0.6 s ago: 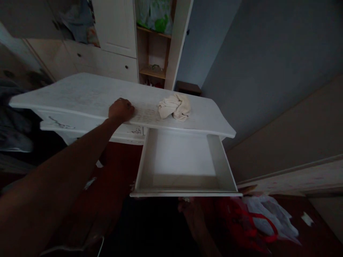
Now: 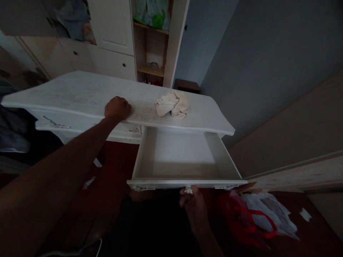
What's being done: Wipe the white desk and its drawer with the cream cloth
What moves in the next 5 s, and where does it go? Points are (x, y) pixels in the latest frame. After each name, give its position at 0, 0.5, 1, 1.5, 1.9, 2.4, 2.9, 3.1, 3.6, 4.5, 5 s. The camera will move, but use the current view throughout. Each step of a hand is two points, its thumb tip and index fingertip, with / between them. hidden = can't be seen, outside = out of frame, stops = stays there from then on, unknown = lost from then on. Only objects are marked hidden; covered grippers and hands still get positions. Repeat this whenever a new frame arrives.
cream cloth: (173, 104) (173, 104) (173, 104) (173, 104) (173, 104) (173, 104) (173, 104) (173, 104) (173, 104) (178, 107) (172, 133)
white desk drawer: (185, 158) (183, 148) (182, 139) (180, 136) stops
left hand: (128, 105)/(127, 106) (128, 105)/(127, 106) (127, 105)/(127, 106) (127, 105)/(128, 106) (127, 105)/(127, 106) (127, 105)/(127, 106) (126, 105)/(126, 105) (126, 105)/(125, 105) (128, 105)/(126, 105) (182, 109)/(177, 96) (165, 143)/(161, 132)
right hand: (193, 186)/(185, 191) (187, 163)/(181, 168) (183, 141)/(178, 145) (182, 131)/(176, 136) (182, 134)/(179, 141) (214, 109)/(215, 111) unknown

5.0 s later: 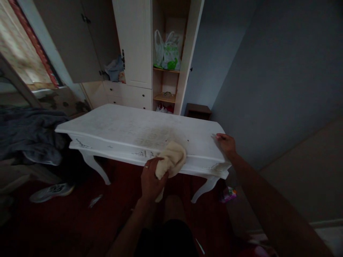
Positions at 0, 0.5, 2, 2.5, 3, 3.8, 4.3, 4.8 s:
cream cloth: (170, 161) (152, 163) (190, 182) (220, 186) (212, 181) (153, 165) (167, 170) (182, 175)
left hand: (164, 170)/(161, 158) (150, 159)/(143, 153) (186, 173)/(181, 168) (214, 171)/(215, 171) (206, 161)/(207, 164) (145, 157)/(144, 156) unknown

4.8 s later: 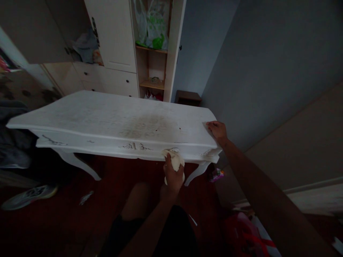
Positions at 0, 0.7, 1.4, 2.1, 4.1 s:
cream cloth: (175, 164) (211, 183) (177, 120) (181, 124) (183, 121)
left hand: (181, 165)/(169, 154) (210, 175)/(208, 158) (185, 117)/(186, 95) (170, 136)/(171, 115) (174, 150)/(178, 155)
right hand: (208, 123)/(207, 126) (208, 122)/(207, 127) (208, 122)/(207, 126) (204, 120)/(203, 122) (215, 118)/(211, 124)

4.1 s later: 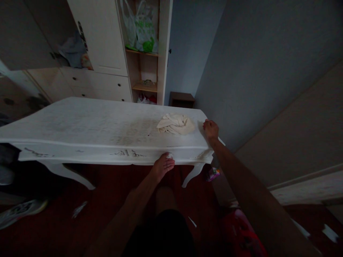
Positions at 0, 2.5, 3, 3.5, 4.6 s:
cream cloth: (175, 124) (171, 124) (164, 123) (163, 161) (163, 159)
white desk drawer: (169, 154) hidden hidden (172, 195) (169, 192)
right hand: (206, 120)/(203, 125) (169, 125)/(181, 107) (167, 128)/(171, 121) (172, 170)/(162, 156) (165, 165)/(170, 157)

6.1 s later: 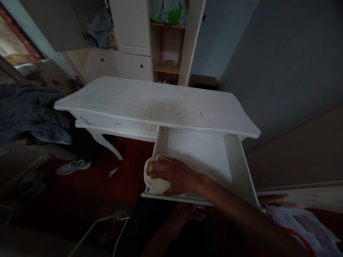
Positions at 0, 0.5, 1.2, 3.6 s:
cream cloth: (156, 178) (175, 190) (225, 179) (191, 181)
white desk drawer: (199, 168) (199, 165) (187, 168) (194, 166)
right hand: (160, 193)/(147, 177) (181, 195)/(163, 193) (232, 190)/(219, 183) (198, 190)/(198, 185)

